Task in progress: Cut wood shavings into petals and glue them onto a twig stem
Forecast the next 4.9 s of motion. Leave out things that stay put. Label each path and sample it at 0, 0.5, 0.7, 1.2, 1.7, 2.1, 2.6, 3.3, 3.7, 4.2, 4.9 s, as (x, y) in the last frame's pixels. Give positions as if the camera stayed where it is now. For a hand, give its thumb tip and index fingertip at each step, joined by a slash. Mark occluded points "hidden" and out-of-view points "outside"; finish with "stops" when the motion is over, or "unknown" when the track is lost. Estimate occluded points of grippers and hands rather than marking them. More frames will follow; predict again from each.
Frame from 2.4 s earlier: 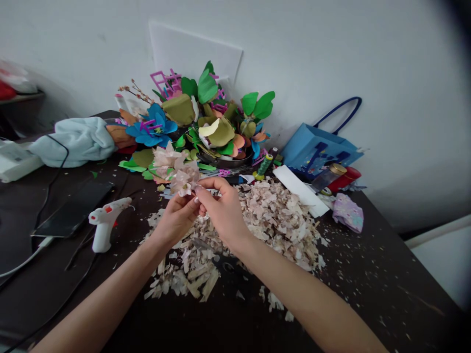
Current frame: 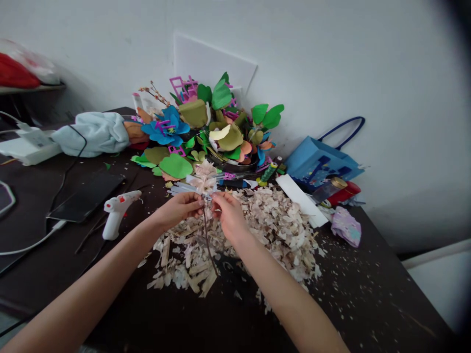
brown twig with pale wood-shaving flowers: (203, 197) (201, 198) (199, 197) (196, 196) (195, 191) (195, 191) (193, 190) (192, 186) stops
left hand: (208, 203)/(203, 205) (206, 205)/(202, 206) (204, 203)/(199, 204) (201, 197)/(196, 198) (199, 193)/(193, 193) (200, 191)/(195, 193) (200, 192)/(194, 191) (201, 188)/(193, 186) (199, 187)/(192, 188) (193, 195)/(193, 195) (198, 214)/(195, 213)
right hand: (211, 194)/(214, 199) (209, 195)/(211, 197) (214, 199)/(215, 204) (222, 230)/(220, 234) (218, 236)/(215, 240) (220, 239)/(217, 242) (221, 238)/(219, 244) (226, 239)/(223, 244) (227, 239)/(225, 244) (247, 239)/(244, 243) (237, 282)/(238, 272)

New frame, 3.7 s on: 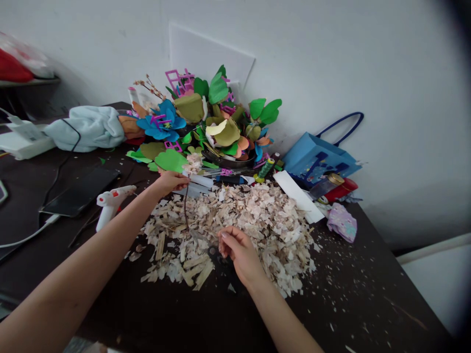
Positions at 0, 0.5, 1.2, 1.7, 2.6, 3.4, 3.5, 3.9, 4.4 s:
black-handled scissors: (216, 254) (216, 254) (221, 257) (241, 253) (251, 243) (261, 238) (262, 237) (264, 239) (274, 235)
left hand: (195, 183)/(188, 183) (187, 189)/(187, 190) (192, 208)/(190, 208) (191, 208)/(189, 207) (193, 212)/(190, 218) (200, 219)/(201, 220) (200, 218)/(200, 221) (200, 220)/(199, 222) (214, 218)/(216, 214)
right hand: (221, 233)/(219, 238) (241, 233)/(239, 237) (232, 276)/(232, 266) (244, 275)/(236, 275) (268, 257)/(243, 278) (273, 249)/(250, 266) (274, 249)/(251, 266) (274, 253)/(249, 266) (279, 248)/(255, 255)

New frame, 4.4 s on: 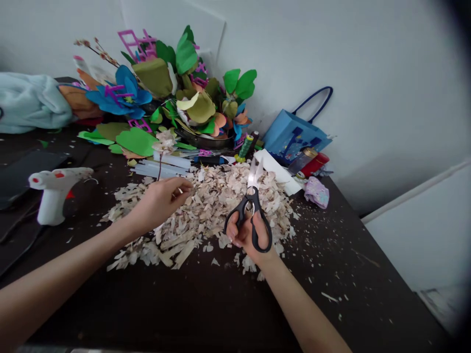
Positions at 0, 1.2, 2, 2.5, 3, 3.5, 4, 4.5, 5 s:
black-handled scissors: (251, 198) (262, 205) (253, 212) (252, 214) (254, 212) (257, 211) (251, 214) (254, 213) (286, 205)
small pale wood shaving: hidden (212, 192) (226, 236) (227, 239) (227, 238) (226, 239) (226, 241) (226, 238) (196, 188)
left hand: (190, 193)/(193, 190) (215, 195)/(208, 200) (219, 236)/(221, 240) (227, 242)/(223, 241) (223, 239)/(221, 242) (214, 231)/(222, 240) (217, 234)/(224, 244) (225, 237)/(225, 225) (198, 195)/(196, 184)
right hand: (257, 211)/(235, 224) (266, 217)/(243, 228) (231, 235)/(232, 230) (227, 239)/(232, 230) (231, 237)/(235, 230) (237, 227)/(234, 229) (225, 241)/(230, 233) (227, 239)/(232, 231) (257, 216)/(260, 215)

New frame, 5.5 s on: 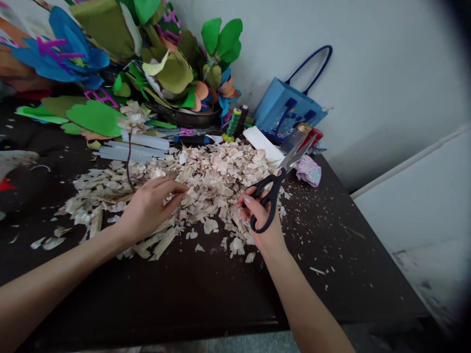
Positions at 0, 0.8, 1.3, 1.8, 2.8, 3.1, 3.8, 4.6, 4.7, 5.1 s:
black-handled scissors: (277, 181) (279, 179) (282, 179) (277, 179) (247, 189) (239, 192) stops
whitish petal-shaped wood shaving: hidden hidden (206, 174) (191, 178) (198, 204) (201, 213) (203, 212) (208, 219) stops
left hand: (183, 194)/(187, 195) (189, 188)/(193, 178) (201, 178)/(202, 184) (196, 177)/(192, 180) (183, 202)/(193, 210) (187, 211)/(197, 217) (198, 211)/(199, 213) (209, 224)/(203, 227) stops
right hand: (244, 196)/(248, 195) (247, 195)/(249, 195) (250, 195)/(252, 196) (246, 196)/(248, 197) (220, 211)/(224, 209) (211, 219)/(214, 215) (217, 212)/(217, 214) (210, 218)/(219, 212) (210, 219)/(218, 214) (211, 223)/(217, 214)

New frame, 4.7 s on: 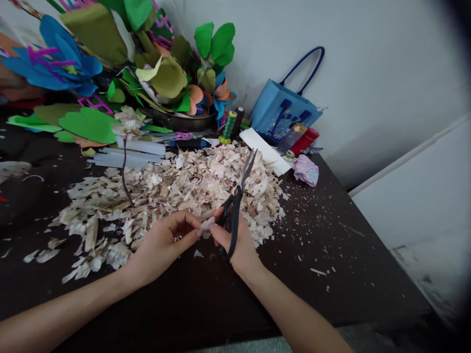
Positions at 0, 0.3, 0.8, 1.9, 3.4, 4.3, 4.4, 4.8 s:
black-handled scissors: (237, 197) (237, 197) (215, 204) (196, 216) stops
whitish petal-shaped wood shaving: (206, 227) (205, 226) (161, 174) (197, 213) (204, 227) stops
left hand: (205, 230)/(201, 232) (205, 229)/(199, 232) (164, 182)/(158, 189) (196, 219)/(189, 222) (202, 230)/(198, 233) (205, 233)/(201, 233) (206, 230)/(201, 234) (207, 227)/(200, 234)
right hand: (207, 225)/(216, 219) (209, 228)/(215, 219) (206, 225)/(216, 225) (208, 223)/(210, 224) (211, 229)/(207, 220) (208, 231)/(206, 219) (207, 231)/(205, 218) (204, 229)/(207, 230)

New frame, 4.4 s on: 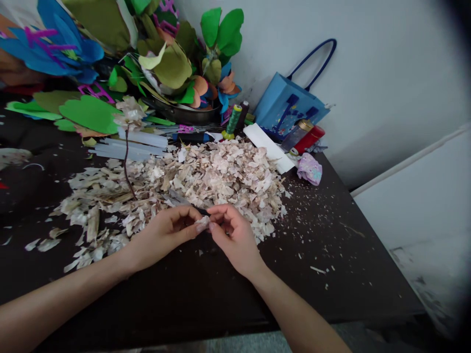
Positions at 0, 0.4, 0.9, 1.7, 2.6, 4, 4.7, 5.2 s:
whitish petal-shaped wood shaving: (204, 223) (203, 222) (203, 222) (205, 226) (207, 226) (204, 223) (173, 182) (159, 166)
left hand: (208, 225)/(203, 229) (210, 222)/(202, 229) (209, 222)/(202, 230) (208, 226)/(202, 232) (208, 224)/(203, 231) (207, 226)/(203, 232) (173, 180)/(169, 188) (158, 168)/(151, 174)
right hand: (210, 226)/(208, 213) (207, 224)/(209, 225) (205, 222)/(208, 224) (207, 220)/(208, 224) (209, 218)/(212, 226) (205, 221)/(211, 228) (213, 241)/(216, 230) (214, 236)/(214, 226)

